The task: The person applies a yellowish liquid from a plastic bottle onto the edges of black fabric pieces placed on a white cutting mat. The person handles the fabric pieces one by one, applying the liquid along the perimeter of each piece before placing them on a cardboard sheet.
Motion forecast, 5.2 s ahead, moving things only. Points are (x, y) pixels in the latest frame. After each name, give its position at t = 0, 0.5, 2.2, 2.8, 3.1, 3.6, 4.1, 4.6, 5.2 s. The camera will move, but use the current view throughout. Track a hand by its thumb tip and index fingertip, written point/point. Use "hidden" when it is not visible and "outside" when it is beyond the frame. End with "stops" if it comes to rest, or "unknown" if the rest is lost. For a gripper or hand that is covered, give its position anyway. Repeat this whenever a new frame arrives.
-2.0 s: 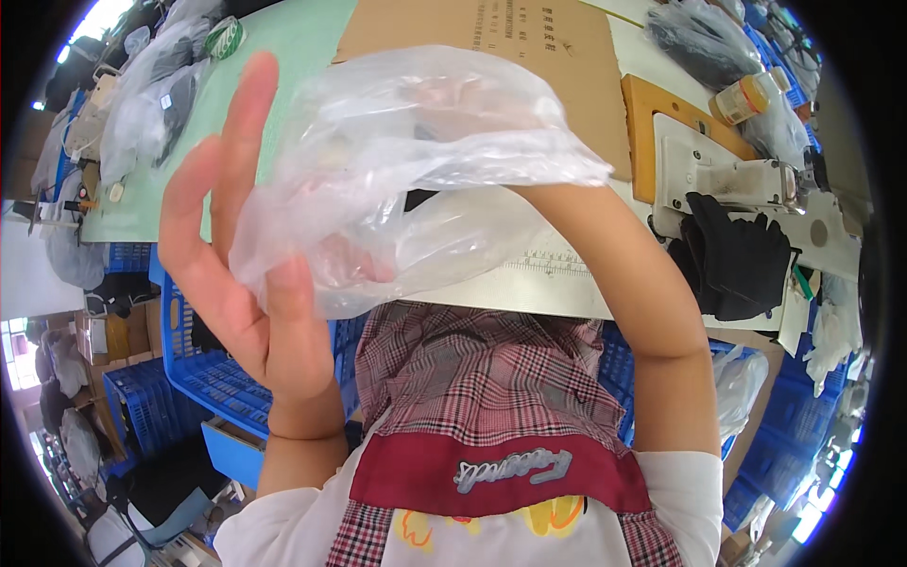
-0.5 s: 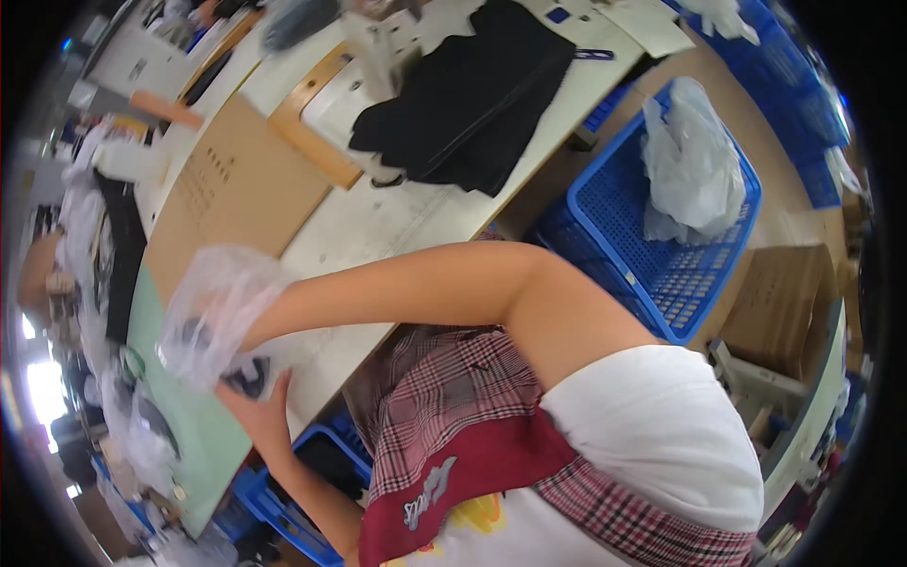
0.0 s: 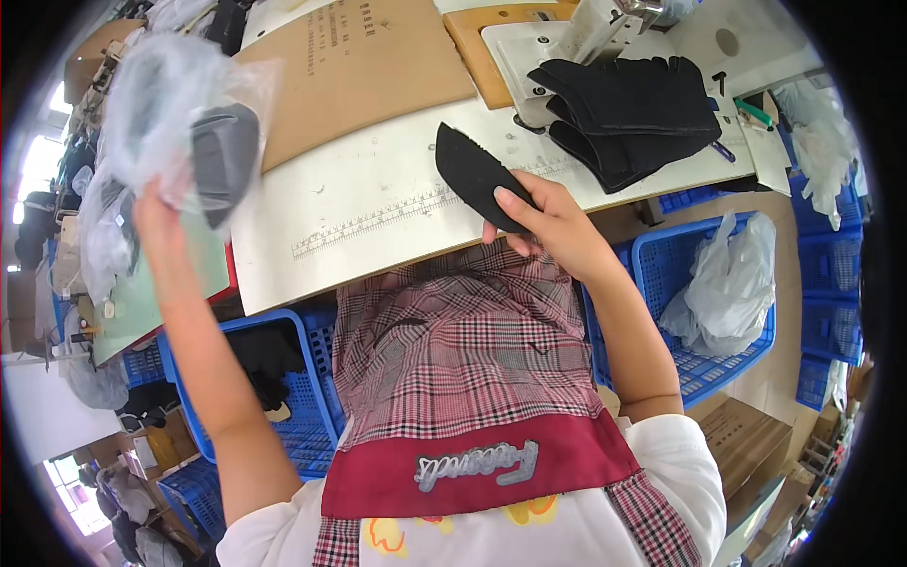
clear plastic bag: (187, 125) (109, 229) stops
stack of black fabric pieces: (479, 177) (442, 157) (539, 287) (498, 217) (459, 229) (559, 242) hidden (549, 272) (402, 197)
left hand: (153, 175)/(157, 164) (266, 215)/(271, 184) (380, 196)/(398, 200) (510, 234)/(511, 198) (473, 217)/(465, 202) (378, 188)/(386, 184) (339, 186)/(348, 187) (367, 201)/(373, 205) (401, 213)/(403, 190)
right hand: (495, 195)/(484, 203) (474, 213)/(473, 178) (621, 303)/(634, 295) (536, 269)/(539, 217) (496, 257)/(469, 280) (721, 366)/(728, 351) (811, 381)/(808, 362) (630, 305)/(632, 302) (410, 231)/(421, 268)

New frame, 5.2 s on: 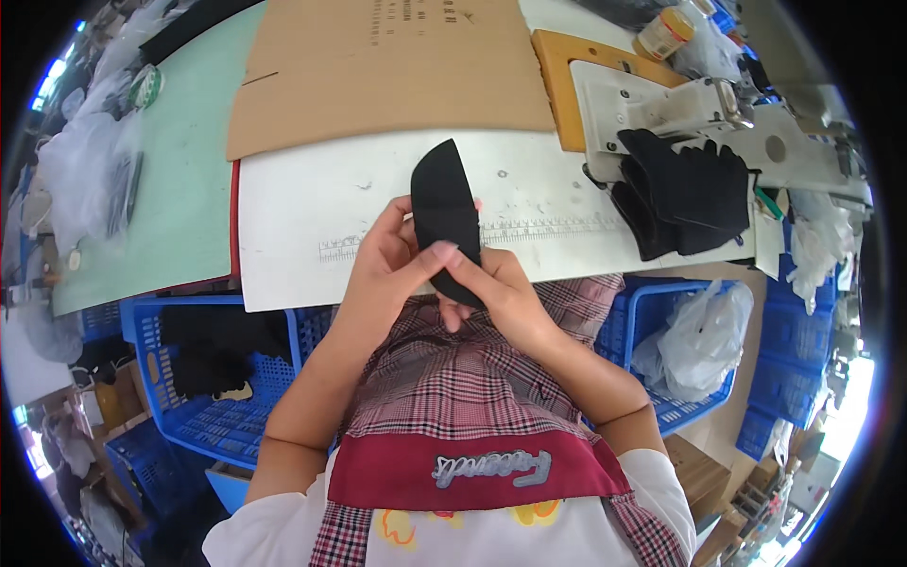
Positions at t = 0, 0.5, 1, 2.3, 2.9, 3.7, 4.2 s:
stack of black fabric pieces: (446, 215) (442, 190) (390, 197) stops
plastic bottle of yellow liquid: (663, 34) (663, 34) hidden (382, 157) (297, 124) (332, 47) (522, 147)
white bottle cap: (699, 9) hidden hidden (489, 109) (583, 77) (570, 51) (570, 51)
left hand: (450, 237)/(448, 208) (419, 195)/(419, 170) (485, 71)/(470, 31) (383, 199)/(370, 110) (333, 181)/(310, 108) (346, 103)/(305, 56) (553, 187)/(500, 110)
right hand: (451, 256)/(448, 291) (460, 198)/(470, 176) (556, 243)/(559, 229) (487, 149)/(503, 81) (578, 79)/(596, 66) (535, 89)/(562, 61) (605, 150)/(520, 111)

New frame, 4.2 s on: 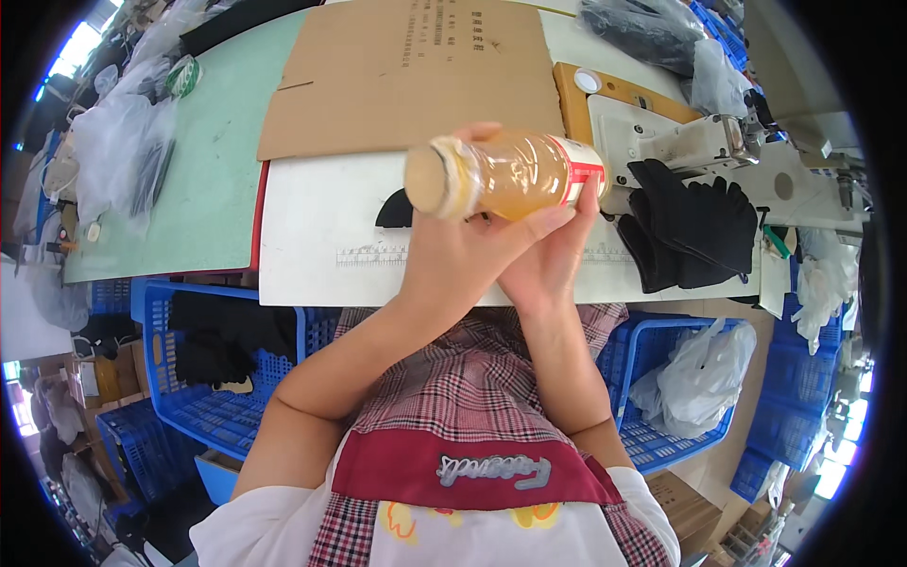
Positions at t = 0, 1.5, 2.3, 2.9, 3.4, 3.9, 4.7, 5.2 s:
plastic bottle of yellow liquid: (517, 176) (508, 141) (522, 165) (414, 143) (620, 157) (551, 187) (547, 204) (541, 205)
left hand: (550, 216)/(505, 138) (366, 230)/(358, 233) (372, 230)/(365, 230) (369, 229)/(361, 230) (362, 229)/(355, 230) (384, 250)/(354, 207) (357, 254)/(343, 230) (358, 242)/(348, 236)
right hand: (608, 182)/(528, 140) (490, 153)/(516, 120) (466, 225)/(477, 176) (370, 212)/(397, 168) (590, 171)/(615, 137) (614, 169)/(539, 146) (611, 186)/(541, 156) (606, 186)/(530, 162)

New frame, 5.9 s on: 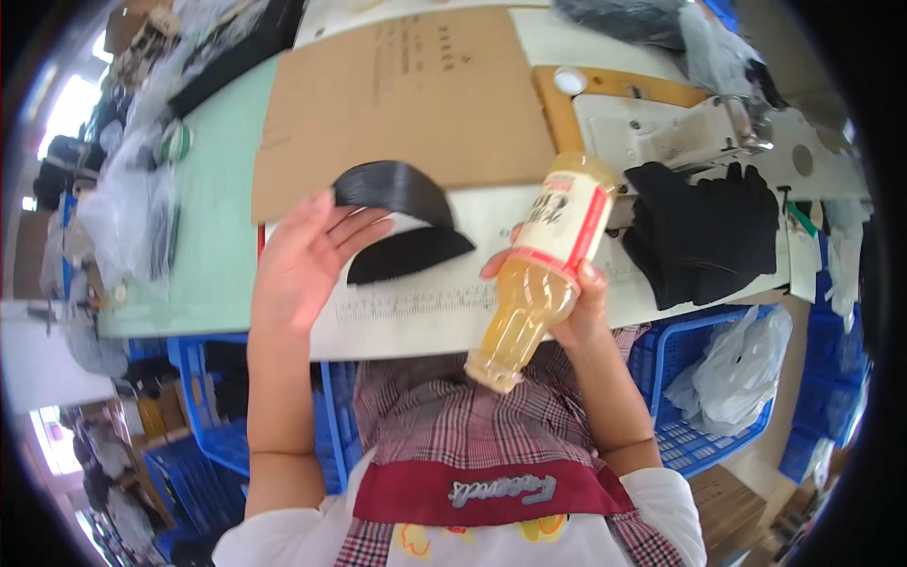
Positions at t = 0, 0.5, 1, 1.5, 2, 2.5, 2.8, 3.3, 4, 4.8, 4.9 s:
plastic bottle of yellow liquid: (548, 262) (544, 271) (555, 265) (503, 177) (452, 206) (600, 173) (399, 189) (620, 179) (563, 225) (557, 236) (555, 236)
curved black fabric piece: (397, 187) (465, 3) hidden hidden hidden hidden hidden hidden hidden hidden hidden
left hand: (318, 192)/(353, 177) outside (373, 123)/(362, 125) (375, 281)/(368, 281) (376, 279)/(372, 278) (374, 277)/(367, 281) (376, 280)/(371, 281) (366, 279)/(362, 278) (370, 297)/(355, 270) stops
right hand: (589, 256)/(506, 230) (575, 275)/(505, 248) (604, 254)/(528, 230) (476, 202)/(492, 169) (418, 284)/(413, 225) (549, 196)/(581, 156) (367, 261)/(372, 214) (615, 170)/(612, 141) (625, 207)/(545, 178) (625, 211)/(536, 187) (625, 212)/(535, 188)

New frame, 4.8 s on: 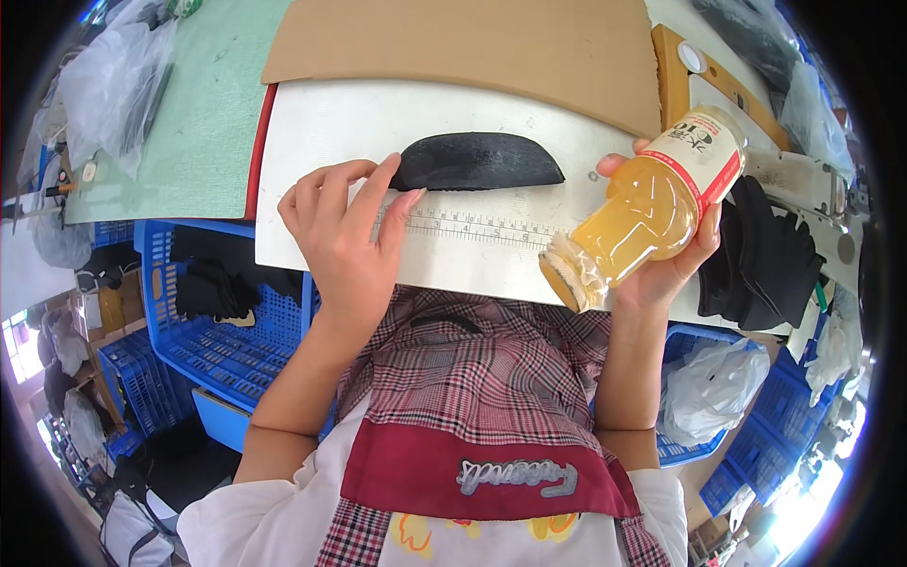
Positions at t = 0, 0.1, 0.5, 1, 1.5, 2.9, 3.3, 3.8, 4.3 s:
plastic bottle of yellow liquid: (655, 203) (654, 202) (651, 204) (651, 205) (657, 212) (645, 240) (649, 234) (674, 150) (567, 118)
curved black fabric piece: (476, 162) (476, 162) (476, 162) (476, 160) (480, 160) outside outside stops
left hand: (411, 197)/(393, 163) (409, 197)/(393, 164) (405, 197)/(396, 165) (381, 186)/(377, 171) (384, 180)/(383, 163) outside outside (411, 185)/(400, 184) (427, 178)/(421, 178)
right hand: (732, 213)/(651, 142) (733, 215)/(650, 142) (730, 215)/(645, 142) (723, 217)/(638, 139) (716, 232)/(639, 146) (680, 266)/(608, 196) (696, 261)/(615, 188) (699, 160)/(679, 116) (463, 187)/(502, 120)

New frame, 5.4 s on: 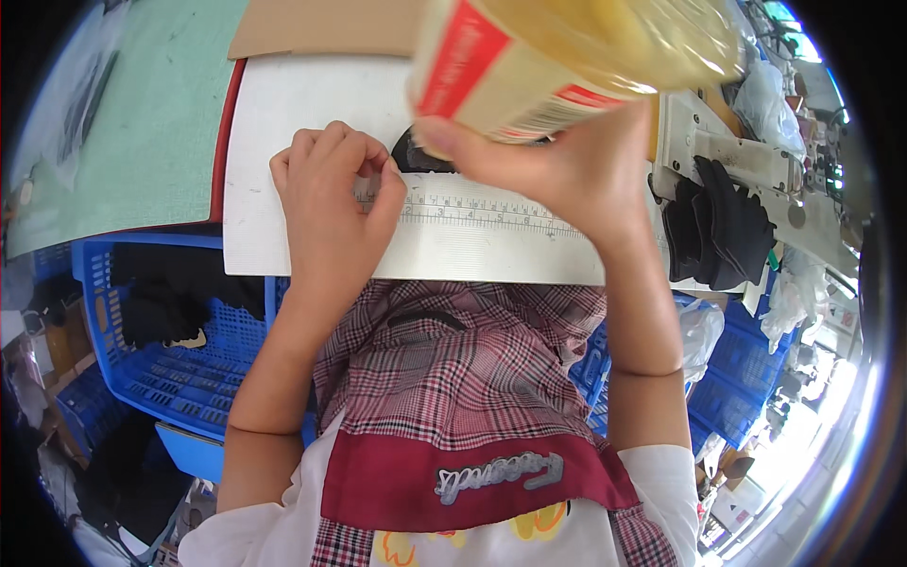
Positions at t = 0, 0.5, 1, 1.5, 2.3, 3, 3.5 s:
plastic bottle of yellow liquid: (560, 60) (696, 171) (639, 175) (637, 178) (638, 228) (631, 234) (635, 227)
curved black fabric piece: (419, 153) (419, 153) (419, 153) (419, 153) (634, 46) outside outside
left hand: (385, 172)/(377, 172) (375, 165)/(369, 152) (389, 187)/(379, 142) (377, 163)/(370, 140) outside/(564, 4) outside (393, 45)/(376, 52)
right hand: (440, 134)/(480, 66) (742, 181)/(703, 131) (711, 189)/(643, 119) (708, 188)/(631, 119) (690, 244)/(616, 165) (671, 260)/(593, 184) (683, 251)/(612, 172)

